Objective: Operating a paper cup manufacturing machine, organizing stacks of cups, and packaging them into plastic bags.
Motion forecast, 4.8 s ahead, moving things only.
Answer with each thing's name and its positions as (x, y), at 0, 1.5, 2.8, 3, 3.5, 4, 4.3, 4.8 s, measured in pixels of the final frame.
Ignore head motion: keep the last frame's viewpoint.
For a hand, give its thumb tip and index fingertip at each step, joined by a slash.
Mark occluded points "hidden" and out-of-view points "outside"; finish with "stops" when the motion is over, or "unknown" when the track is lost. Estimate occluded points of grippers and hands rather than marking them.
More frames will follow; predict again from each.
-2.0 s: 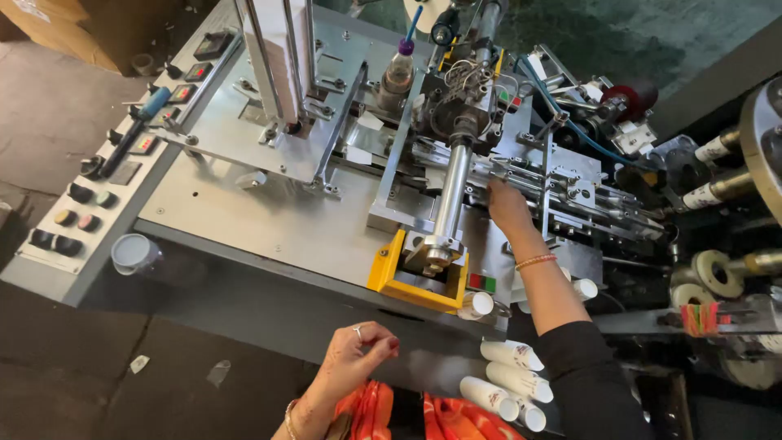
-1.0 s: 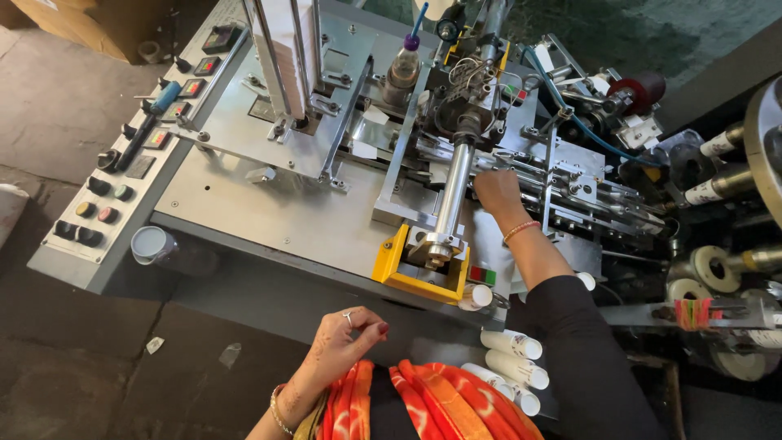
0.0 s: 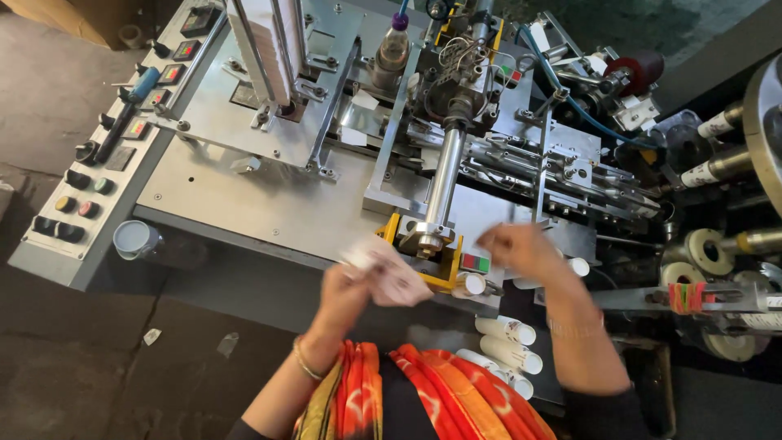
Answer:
printed paper cup blanks: (386, 273) (361, 253) (357, 246) (357, 258) (367, 286) (344, 248) stops
left hand: (376, 279)/(383, 265) (355, 250)/(348, 246) (351, 242)/(344, 238) (353, 254)/(356, 246) (371, 282)/(375, 281) (343, 239)/(335, 229) stops
right hand: (484, 249)/(479, 247) (495, 141)/(502, 144) (604, 164)/(602, 179) (462, 288)/(465, 286) (485, 254)/(477, 247) (496, 258)/(493, 253) (491, 254)/(488, 252) (493, 261)/(483, 250)

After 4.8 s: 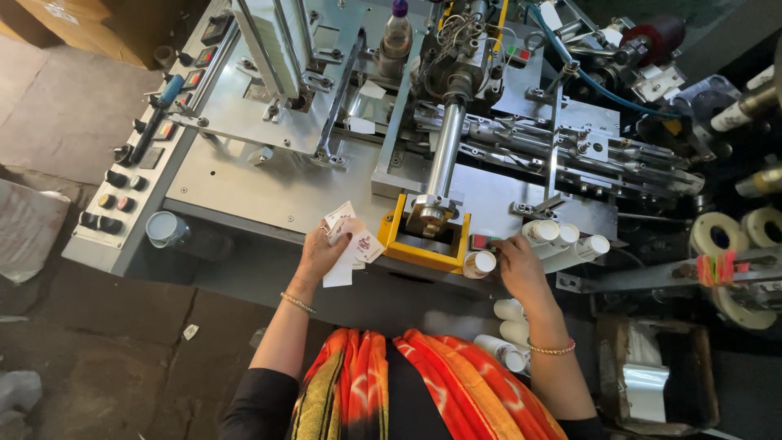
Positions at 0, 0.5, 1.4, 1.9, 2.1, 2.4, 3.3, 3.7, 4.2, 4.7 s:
printed paper cup blanks: (349, 243) (348, 241) (348, 239) (347, 244) (346, 248) (349, 252) (382, 278) (389, 289) (392, 296) (394, 304)
left hand: (349, 234)/(342, 227) (347, 233)/(343, 224) (346, 232)/(340, 222) (345, 237)/(337, 231) (345, 240)/(337, 235) (345, 244)/(337, 240) (372, 267)/(379, 263) (386, 291)/(385, 284) (390, 298)/(386, 294) (394, 306)/(387, 304)
right hand: (503, 254)/(494, 243) (501, 250)/(495, 240) (494, 252)/(477, 242) (484, 202)/(485, 203) (457, 160)/(464, 161) (462, 161)/(461, 160) (398, 312)/(399, 304) (512, 232)/(509, 228) (503, 236)/(501, 234) (473, 270)/(481, 249)

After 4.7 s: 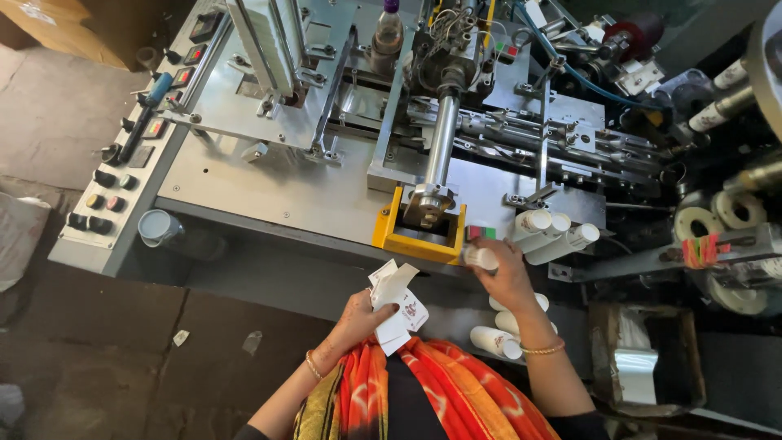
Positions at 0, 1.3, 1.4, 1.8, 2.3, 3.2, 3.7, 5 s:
printed paper cup blanks: (396, 304) (382, 362) (388, 368) (377, 378) (327, 342) (329, 328) (326, 336) (322, 335)
left hand: (396, 306)/(389, 305) (405, 383)/(398, 362) (404, 381)/(402, 362) (387, 392)/(379, 374) (332, 352)/(321, 338) (334, 341)/(323, 322) (331, 347)/(322, 329) (329, 346)/(325, 332)
right hand: (472, 267)/(478, 245) (396, 376)/(390, 381) (393, 395)/(390, 389) (421, 215)/(413, 215) (435, 225)/(422, 210) (468, 255)/(456, 240) (456, 179)/(454, 181) (501, 149)/(500, 149)

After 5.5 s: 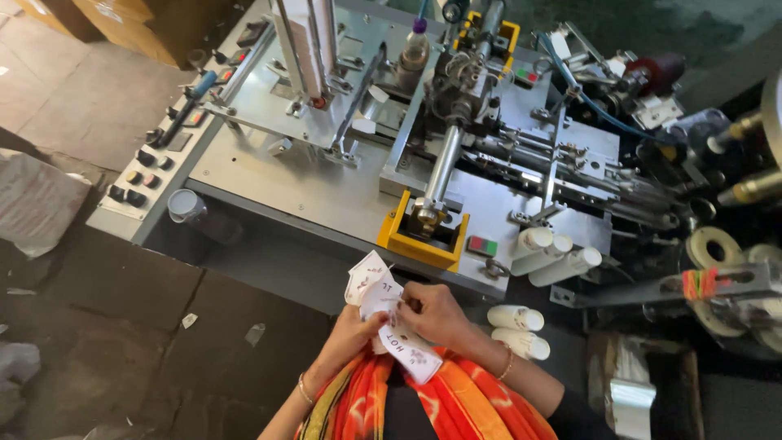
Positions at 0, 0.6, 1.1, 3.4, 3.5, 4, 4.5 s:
printed paper cup blanks: (385, 312) (381, 312) (380, 312) outside outside hidden hidden
left hand: (384, 312)/(385, 306) (382, 312)/(384, 305) (380, 314)/(377, 299) outside outside outside outside
right hand: (401, 307)/(408, 305) (492, 247)/(492, 246) (489, 258)/(484, 247) unknown

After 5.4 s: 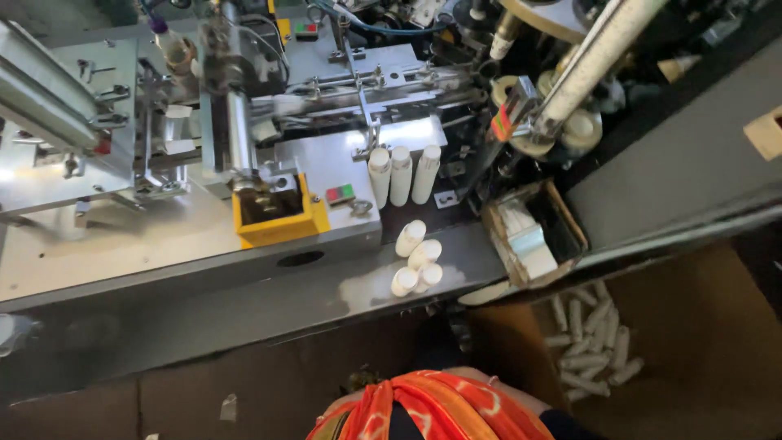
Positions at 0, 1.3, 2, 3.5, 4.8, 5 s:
clear plastic bag: hidden hidden (515, 246) (529, 305) (453, 342) (454, 315)
left hand: (397, 391)/(406, 389) outside (429, 438)/(434, 436) (513, 324)/(513, 320) (419, 322)/(414, 328) (436, 321)/(432, 324)
right hand: (439, 369)/(443, 365) (451, 305)/(451, 301) (501, 234)/(494, 229) (540, 295)/(548, 296) (399, 222)/(398, 220) (364, 172)/(360, 172)

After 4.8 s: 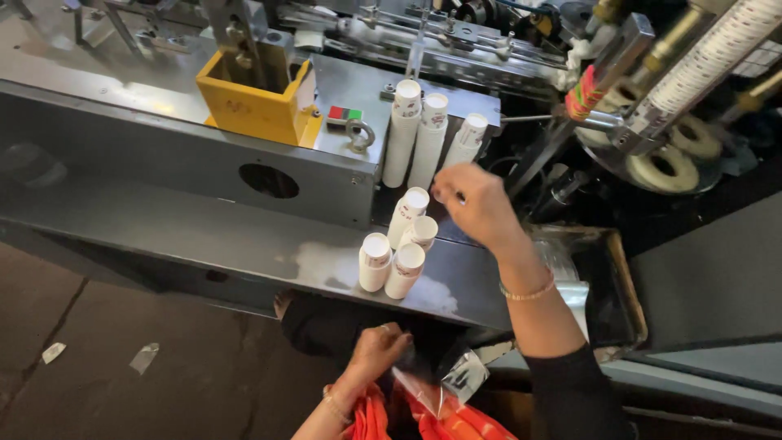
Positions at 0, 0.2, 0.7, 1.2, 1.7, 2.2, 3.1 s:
clear plastic bag: (437, 381) (452, 355) (458, 372) (454, 370) (461, 366) (459, 367) (466, 367)
left hand: (408, 337)/(400, 342) (428, 351)/(421, 353) (438, 353)/(426, 360) (436, 352)/(426, 356) (432, 359)/(427, 357) (438, 354)/(428, 358) (439, 355)/(436, 352)
right hand: (439, 187)/(440, 184) (424, 114)/(420, 113) (370, 131)/(363, 125) (372, 129)/(365, 121) (416, 79)/(409, 74) (359, 120)/(370, 121) (373, 129)/(364, 120)

